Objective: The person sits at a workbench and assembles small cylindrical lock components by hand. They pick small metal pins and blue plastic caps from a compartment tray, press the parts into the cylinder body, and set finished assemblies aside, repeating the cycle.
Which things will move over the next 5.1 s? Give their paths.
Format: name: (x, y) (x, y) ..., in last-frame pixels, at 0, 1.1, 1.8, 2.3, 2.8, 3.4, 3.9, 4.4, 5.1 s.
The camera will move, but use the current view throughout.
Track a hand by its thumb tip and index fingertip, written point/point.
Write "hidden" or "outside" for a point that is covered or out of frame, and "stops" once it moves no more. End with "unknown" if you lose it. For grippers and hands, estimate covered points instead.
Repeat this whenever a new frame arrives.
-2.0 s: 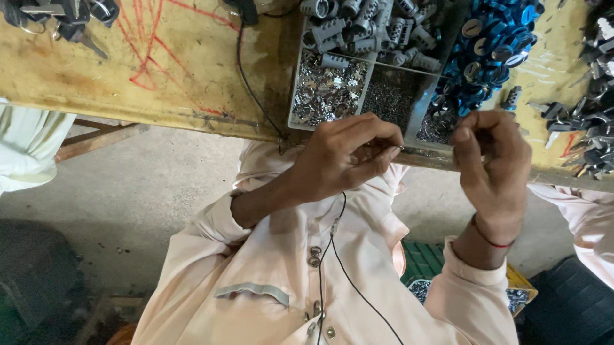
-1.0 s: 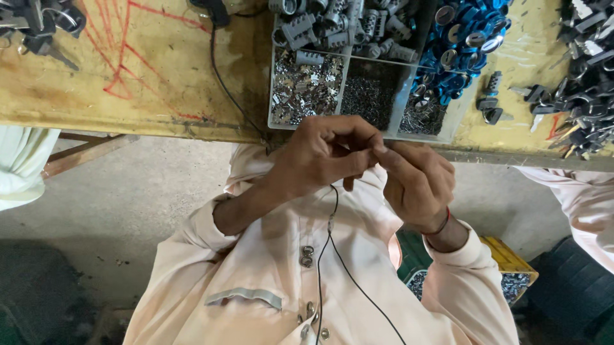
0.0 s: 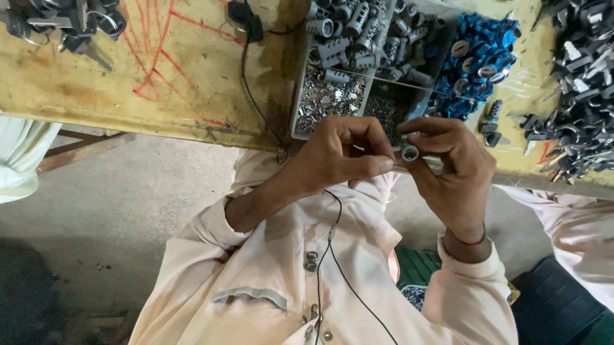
grey lock cylinder with key: (410, 152) (387, 164) (386, 160) (384, 161) (368, 148) (389, 140) (392, 149) (382, 158) (377, 159)
blue round cap: hidden hidden hidden hidden hidden hidden (407, 146) (391, 159) (385, 160)
left hand: (386, 167)/(383, 163) (379, 168)/(367, 164) (382, 161)/(365, 160) (381, 162)/(363, 160) (367, 153)/(368, 140) (381, 150)/(387, 139) (376, 167)/(388, 155) (369, 172)/(375, 163) (379, 166)/(386, 148)
right hand: (397, 151)/(412, 141) (399, 157)/(395, 150) (394, 157)/(398, 148) (395, 156)/(398, 152) (406, 143)/(406, 135) (447, 44)/(462, 39) (418, 155)/(409, 140) (399, 165)/(398, 152) (479, 146)/(496, 127)

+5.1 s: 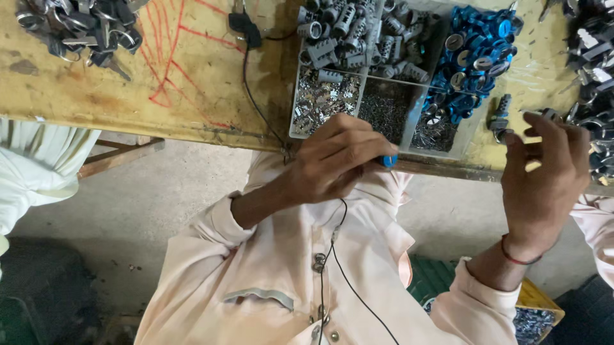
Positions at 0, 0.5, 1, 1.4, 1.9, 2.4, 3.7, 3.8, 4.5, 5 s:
grey lock cylinder with key: (381, 159) (384, 146) (396, 163) (410, 163) hidden hidden hidden hidden hidden hidden
blue round cap: (390, 160) (393, 147) hidden hidden hidden hidden hidden hidden hidden hidden
blue-capped lock cylinder with black key: (500, 116) (513, 112) (412, 141) (403, 144) hidden hidden hidden hidden hidden hidden
left hand: (385, 166)/(389, 147) (389, 155)/(394, 137) (399, 170)/(399, 145) (405, 177)/(403, 153) (331, 120)/(333, 114) (339, 125)/(333, 121) (388, 153)/(389, 140) (389, 153)/(393, 143) (388, 148)/(391, 138) (392, 151)/(394, 141)
right hand: (496, 145)/(512, 124) (520, 140)/(539, 131) (416, 164)/(453, 160) (391, 188)/(417, 145) (385, 137)/(392, 129) (381, 136)/(390, 127) (406, 149)/(422, 132) (399, 144)/(405, 122) (443, 142)/(455, 139) (444, 129)/(450, 123)

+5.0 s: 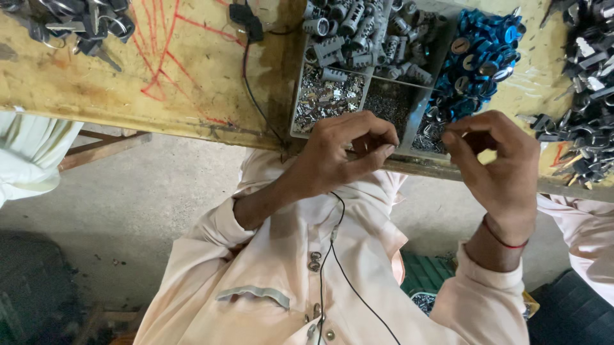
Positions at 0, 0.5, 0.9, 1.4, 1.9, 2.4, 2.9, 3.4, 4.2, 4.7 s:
grey lock cylinder with key: hidden hidden hidden hidden hidden (408, 136) (391, 140) (403, 144) (394, 139) (398, 139)
small metal shutter with spring: (395, 148) (394, 162) (397, 162) (380, 150) (392, 148) (381, 147) hidden hidden hidden hidden
left hand: (388, 151)/(391, 140) (381, 163)/(389, 157) (385, 164)/(391, 156) (371, 150)/(376, 148) (385, 152)/(389, 147) (372, 145)/(379, 143) (377, 150)/(373, 146) (396, 166)/(399, 131) (386, 152)/(391, 133) (387, 151)/(394, 135)
right hand: (440, 130)/(447, 124) (399, 164)/(409, 160) (402, 168)/(407, 160) (418, 123)/(431, 111) (437, 46)/(435, 33) (409, 140)/(398, 107) (409, 139)/(397, 130) (397, 146)/(403, 120) (459, 53)/(464, 47) (451, 44)/(459, 48)

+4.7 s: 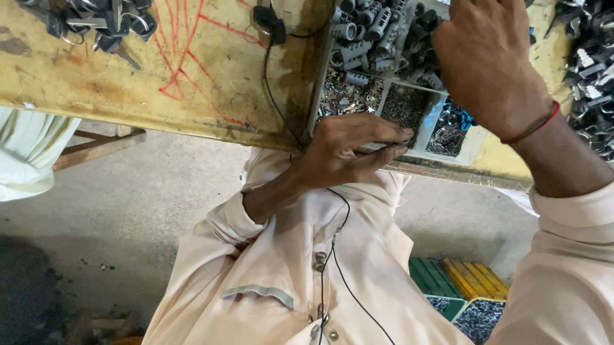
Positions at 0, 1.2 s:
grey lock cylinder with key: (407, 142) (395, 153)
left hand: (395, 154)/(403, 138) (379, 162)/(396, 152)
right hand: (455, 52)/(463, 56) (407, 165)/(411, 143)

